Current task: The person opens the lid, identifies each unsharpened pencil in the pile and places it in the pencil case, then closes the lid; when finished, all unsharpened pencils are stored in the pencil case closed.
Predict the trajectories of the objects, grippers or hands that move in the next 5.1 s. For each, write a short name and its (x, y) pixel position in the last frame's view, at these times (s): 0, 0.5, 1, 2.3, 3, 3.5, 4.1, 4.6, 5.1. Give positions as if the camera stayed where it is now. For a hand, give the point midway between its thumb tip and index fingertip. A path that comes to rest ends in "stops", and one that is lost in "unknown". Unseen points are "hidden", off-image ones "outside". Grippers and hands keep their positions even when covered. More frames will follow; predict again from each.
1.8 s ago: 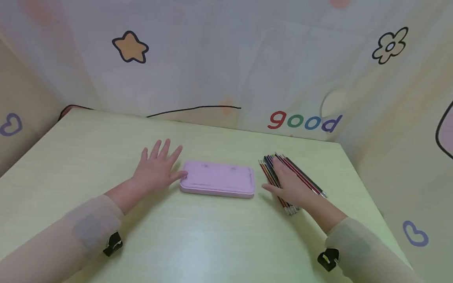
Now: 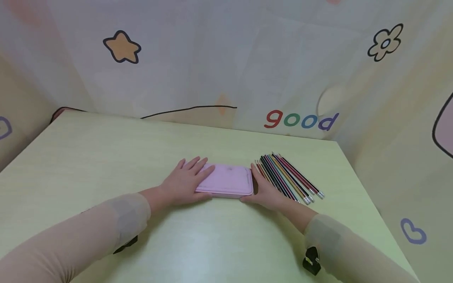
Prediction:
pink pencil case: (217, 181) (216, 181) (216, 180) (215, 179) (215, 175) (215, 175) (217, 175) (216, 170) (216, 166)

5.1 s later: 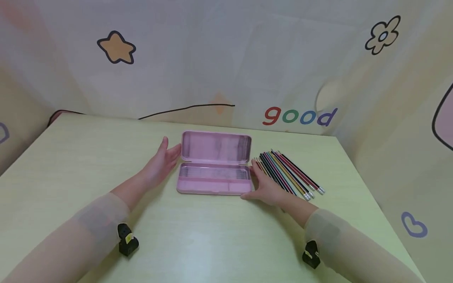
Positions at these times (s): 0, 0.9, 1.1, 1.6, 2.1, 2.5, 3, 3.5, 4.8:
left hand: (180, 142) (186, 144) (191, 146) (192, 173) stops

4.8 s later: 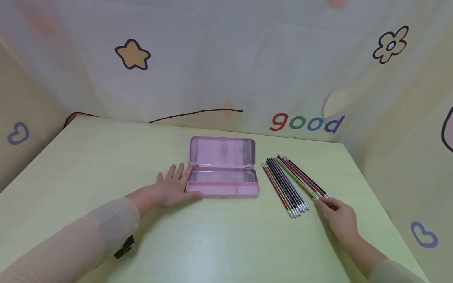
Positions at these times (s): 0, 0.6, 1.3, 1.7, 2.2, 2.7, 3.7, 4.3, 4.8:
yellow unsharpened pencil: (298, 179) (303, 179) (294, 171) (285, 166) (266, 165) (249, 168) (226, 169) stops
right hand: (313, 196) (323, 191) (317, 182) (308, 175) (293, 171) (279, 170) (257, 165) (252, 169) (252, 167)

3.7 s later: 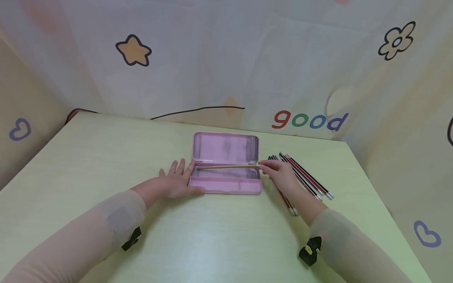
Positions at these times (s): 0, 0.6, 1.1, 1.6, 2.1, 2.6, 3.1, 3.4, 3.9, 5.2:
right hand: (259, 163) (254, 167) (254, 165) (255, 161) (280, 165) (298, 179) (304, 192) (304, 195) (314, 189) (317, 191)

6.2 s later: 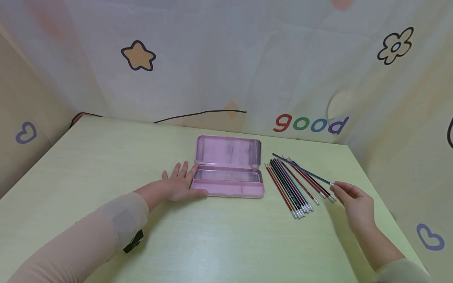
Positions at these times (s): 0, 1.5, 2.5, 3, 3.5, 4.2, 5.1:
dark blue unsharpened pencil: (303, 169) (257, 172) (244, 174) (241, 174) (240, 174) (230, 176) (227, 173)
right hand: (328, 181) (286, 174) (275, 170) (272, 170) (271, 169) (261, 171) (261, 171)

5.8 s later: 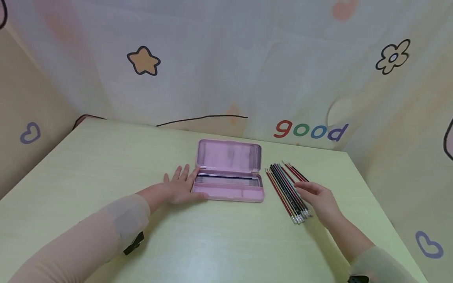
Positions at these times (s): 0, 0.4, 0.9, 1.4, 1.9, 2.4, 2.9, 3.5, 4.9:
teal unsharpened pencil: (295, 189) (295, 189) (295, 189) (295, 189) (295, 186) (303, 180) (292, 174) (270, 175) (247, 176)
right hand: (294, 183) (303, 192) (308, 203) (307, 206) (310, 205) (322, 191) (318, 183) (299, 178) (277, 173)

